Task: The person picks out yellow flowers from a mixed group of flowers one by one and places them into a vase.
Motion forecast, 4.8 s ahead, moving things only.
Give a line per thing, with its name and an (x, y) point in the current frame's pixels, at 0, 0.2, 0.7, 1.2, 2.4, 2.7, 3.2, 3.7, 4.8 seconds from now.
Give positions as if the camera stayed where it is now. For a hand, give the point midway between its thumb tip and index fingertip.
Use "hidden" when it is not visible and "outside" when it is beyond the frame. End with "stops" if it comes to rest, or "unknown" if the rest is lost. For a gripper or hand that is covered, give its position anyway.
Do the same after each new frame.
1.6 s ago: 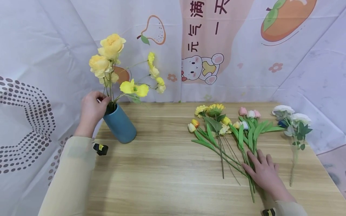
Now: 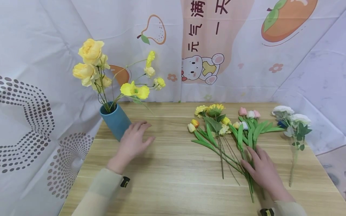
sunflower: (217, 127) (217, 127) (217, 127) (217, 127) (215, 126) (214, 123) (204, 114) (187, 125) (172, 134)
left hand: (154, 131) (164, 140) (169, 153) unknown
right hand: (249, 155) (246, 152) (235, 158) (233, 164) (229, 160) (228, 149) (220, 144) (204, 155) (229, 151)

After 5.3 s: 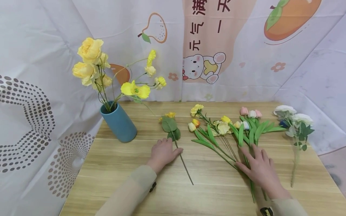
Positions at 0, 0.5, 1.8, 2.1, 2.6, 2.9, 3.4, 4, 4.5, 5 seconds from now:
sunflower: (172, 133) (170, 132) (173, 131) (176, 129) (176, 126) (167, 114) (146, 111) (129, 98) (118, 93) (118, 92)
left hand: (179, 147) (172, 148) (153, 134) (151, 127) (146, 120) (138, 113) (123, 109) (113, 108) (113, 110) (113, 106)

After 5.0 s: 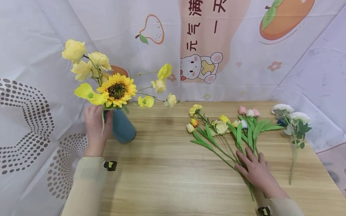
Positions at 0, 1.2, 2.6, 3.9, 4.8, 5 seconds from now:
cream yellow tulip: (214, 151) (214, 151) (212, 151) (192, 151) stops
left hand: (111, 107) (136, 124) unknown

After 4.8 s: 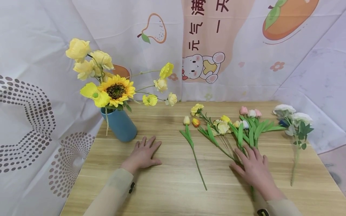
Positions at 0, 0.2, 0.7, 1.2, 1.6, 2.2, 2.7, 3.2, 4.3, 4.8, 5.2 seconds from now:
cream yellow tulip: (194, 151) (194, 151) (194, 151) (194, 151) (194, 151) (174, 146) (167, 142) (165, 142) (157, 123) (149, 115) (142, 113)
left hand: (164, 153) (165, 153) (176, 151) (195, 157) (199, 160) (180, 154) (169, 144) (162, 146) (145, 120) (136, 112) (130, 110)

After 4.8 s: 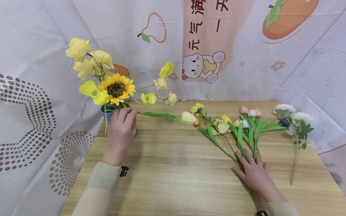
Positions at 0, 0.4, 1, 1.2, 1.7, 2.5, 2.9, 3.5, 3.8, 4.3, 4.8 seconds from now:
cream yellow tulip: (149, 114) (142, 112) (133, 102) (128, 101) (121, 100) (118, 100) stops
left hand: (136, 112) (130, 109) (119, 107) (116, 106) (114, 108) (113, 109) (113, 110) (114, 116) (136, 127) (162, 144) (165, 152)

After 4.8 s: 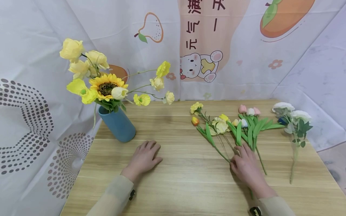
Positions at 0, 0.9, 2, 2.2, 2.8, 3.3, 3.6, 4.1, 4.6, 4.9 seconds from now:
orange-yellow tulip: (215, 148) (211, 150) (212, 151) (212, 151) (195, 150) (176, 145) (172, 145) (173, 146) (163, 133) (159, 131)
left hand: (164, 153) (169, 153) (218, 165) (221, 166) (205, 162) (182, 150) (175, 145) (168, 146) (159, 132) (149, 125)

